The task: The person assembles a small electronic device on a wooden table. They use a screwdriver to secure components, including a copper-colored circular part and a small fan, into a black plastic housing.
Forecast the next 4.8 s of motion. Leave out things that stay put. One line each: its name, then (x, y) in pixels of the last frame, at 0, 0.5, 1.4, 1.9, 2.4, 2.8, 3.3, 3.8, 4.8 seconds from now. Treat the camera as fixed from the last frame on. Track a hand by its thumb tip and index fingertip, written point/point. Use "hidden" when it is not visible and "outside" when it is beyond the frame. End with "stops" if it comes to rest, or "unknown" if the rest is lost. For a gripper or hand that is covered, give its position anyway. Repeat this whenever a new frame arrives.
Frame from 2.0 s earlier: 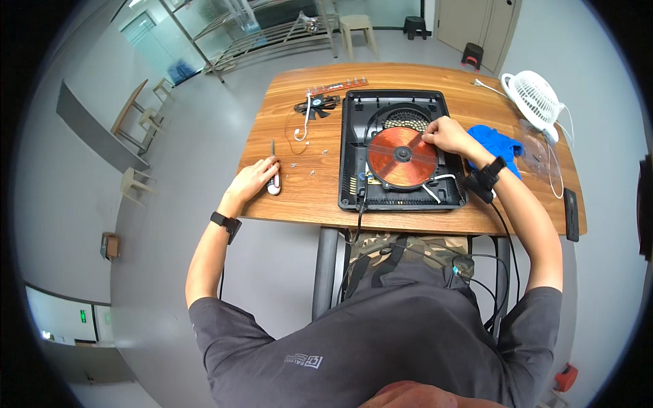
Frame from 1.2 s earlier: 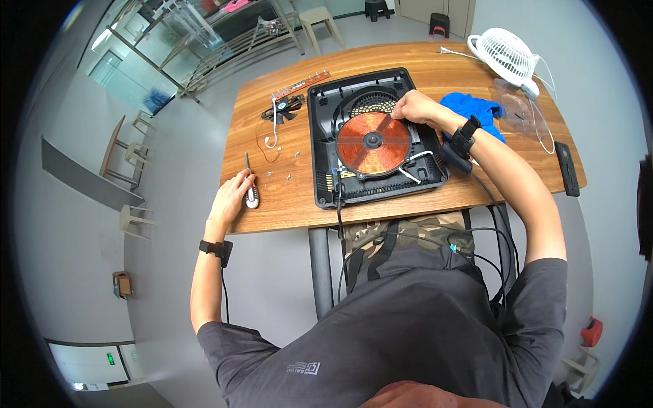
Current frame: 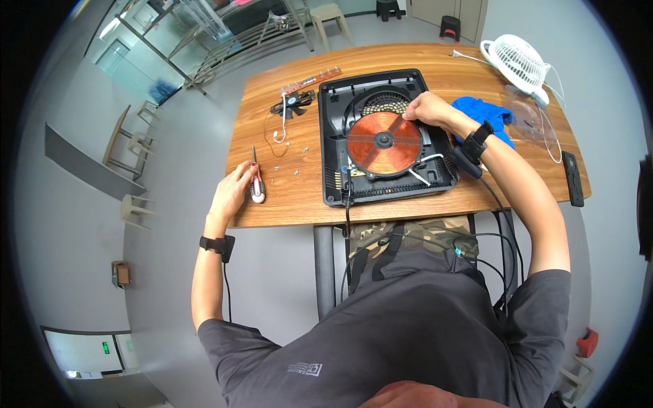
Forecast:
small black cooling fan: (293, 101) (293, 101) (267, 104) (243, 79) (378, 75) (382, 90) (383, 103) stops
red and white screwdriver: (257, 184) (256, 149) stops
left hand: (246, 182)/(255, 168) (255, 126)/(257, 112) (251, 109)/(252, 102) (225, 88)/(224, 78) (355, 80)/(357, 64) (362, 100)/(362, 84) (364, 116)/(364, 101) (361, 116)/(364, 102) (357, 116)/(360, 104)
right hand: (404, 117)/(406, 119) (404, 118)/(410, 122) (402, 121)/(406, 123) (399, 119)/(405, 122) (402, 92)/(399, 69) (404, 98)/(402, 87) (405, 108)/(404, 96) (406, 110)/(404, 99) (417, 109)/(413, 100)

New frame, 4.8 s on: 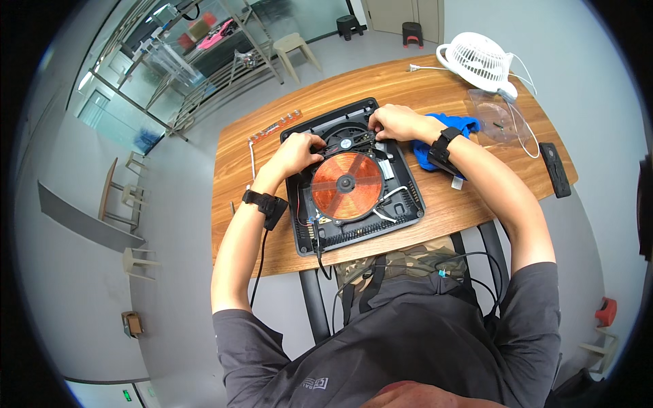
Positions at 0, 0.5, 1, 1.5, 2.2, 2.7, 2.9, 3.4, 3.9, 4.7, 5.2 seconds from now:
small black cooling fan: (346, 143) (346, 142) (344, 143) (344, 144) (342, 144) (342, 145) (342, 145) (342, 146) (342, 146) (342, 147) (336, 156)
left hand: (321, 159)/(323, 145) (321, 159)/(323, 145) (319, 157)/(322, 139) (320, 158)/(321, 147) (302, 166)/(301, 164) (302, 172)/(304, 169) (301, 175)/(304, 170) (299, 182)/(297, 176) (301, 181)/(302, 172) (296, 178)/(299, 173) (303, 218)/(307, 209)
right hand: (380, 137)/(375, 129) (380, 139)/(377, 131) (380, 139)/(378, 132) (381, 138)/(378, 130) (382, 138)/(378, 130) (383, 139)/(377, 131) (385, 140)/(377, 131) (384, 138)/(376, 131) (384, 138)/(377, 131) (386, 138)/(377, 129) (351, 156)/(348, 149)

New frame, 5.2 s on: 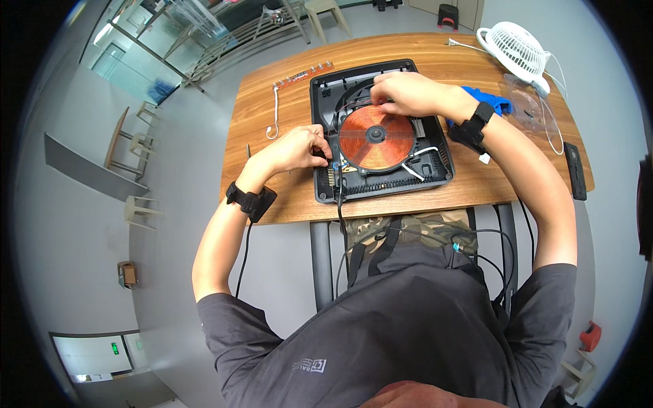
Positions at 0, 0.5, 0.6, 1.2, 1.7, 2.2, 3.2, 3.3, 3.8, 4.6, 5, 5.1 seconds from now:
left hand: (323, 167)/(328, 158) (335, 178)/(332, 166) (333, 177)/(331, 167) (324, 167)/(329, 162) (330, 157)/(327, 155) (335, 155)/(331, 152) (336, 157)/(332, 153) (336, 157)/(332, 154) (332, 158)/(331, 152) (324, 167)/(325, 161) stops
right hand: (383, 110)/(380, 103) (365, 142)/(360, 136) (364, 137)/(360, 130) (357, 133)/(353, 118) (358, 132)/(354, 119) (358, 133)/(351, 118) (359, 133)/(353, 119) (359, 131)/(354, 119) (359, 132)/(354, 119) (347, 121)/(345, 115) stops

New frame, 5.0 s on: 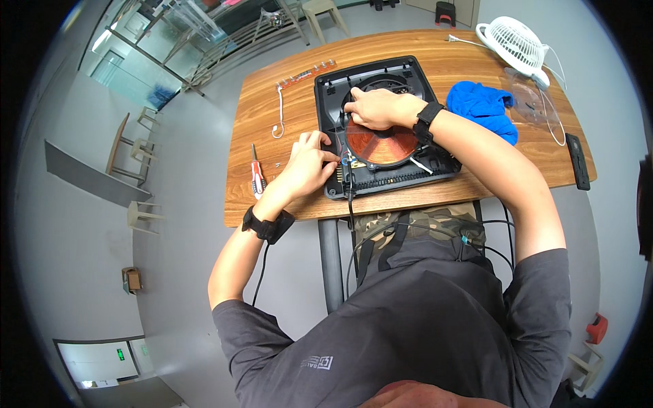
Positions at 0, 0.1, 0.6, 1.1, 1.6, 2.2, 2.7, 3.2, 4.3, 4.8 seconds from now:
red and white screwdriver: (257, 172) (257, 172) (257, 172) (257, 172) (257, 172) (257, 172) (257, 173) (252, 166) (347, 38) (383, 22)
left hand: (334, 166)/(336, 159) (334, 166)/(337, 160) (270, 118)/(269, 113) (279, 92)/(276, 82) (290, 91)/(289, 82) (268, 121)/(266, 115) (268, 171)/(250, 169) (259, 167)/(243, 167) (305, 145)/(299, 142) (307, 103)/(305, 101)
right hand: (354, 119)/(350, 111) (354, 119)/(350, 111) (370, 91)/(366, 87) (400, 65)/(402, 63) (348, 68)/(350, 62) (368, 63)/(370, 61) (299, 132)/(297, 126) (288, 154)/(271, 138) (332, 47)/(338, 27) (363, 24)/(373, 15)

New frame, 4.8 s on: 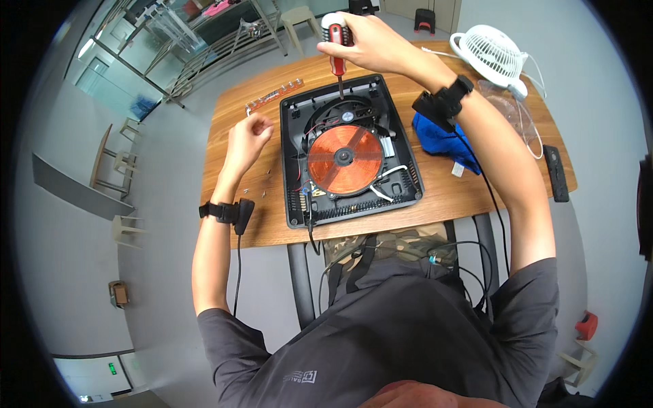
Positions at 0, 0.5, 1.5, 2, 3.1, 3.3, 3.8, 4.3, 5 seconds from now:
red and white screwdriver: (337, 49) (379, 52) (378, 70) (379, 70) (372, 69) (368, 68) (364, 69) stops
left hand: (273, 128)/(271, 126) (370, 109)/(369, 104) (377, 115)/(372, 111) (375, 115)/(371, 113) (370, 111)/(371, 107) stops
right hand: (322, 48)/(335, 36) (367, 46)/(378, 37) (367, 65)/(378, 56) (366, 68)/(376, 58) (359, 68)/(366, 55) (356, 68)/(365, 55) (351, 69)/(364, 58) stops

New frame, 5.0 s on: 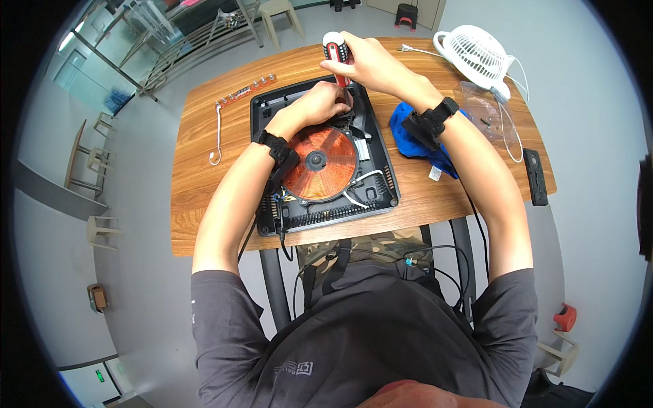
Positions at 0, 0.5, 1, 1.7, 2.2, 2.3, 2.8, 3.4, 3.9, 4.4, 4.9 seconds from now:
left hand: (346, 109)/(347, 105) (346, 111)/(347, 106) (344, 111)/(345, 106) (351, 83)/(338, 75) (355, 80)/(348, 70) (353, 79)/(345, 70) (357, 79)/(351, 72) (359, 80)/(351, 73) (359, 80)/(350, 75) (356, 81)/(352, 75) (354, 82)/(352, 73)
right hand: (323, 65)/(337, 52) (330, 67)/(336, 49) (324, 73)/(333, 53) (333, 53)/(332, 31) (323, 56)/(339, 46) (323, 54)/(340, 44) (330, 54)/(343, 45) (335, 53)/(356, 51) (336, 56)/(349, 49) (331, 60)/(347, 50) (334, 64)/(349, 55)

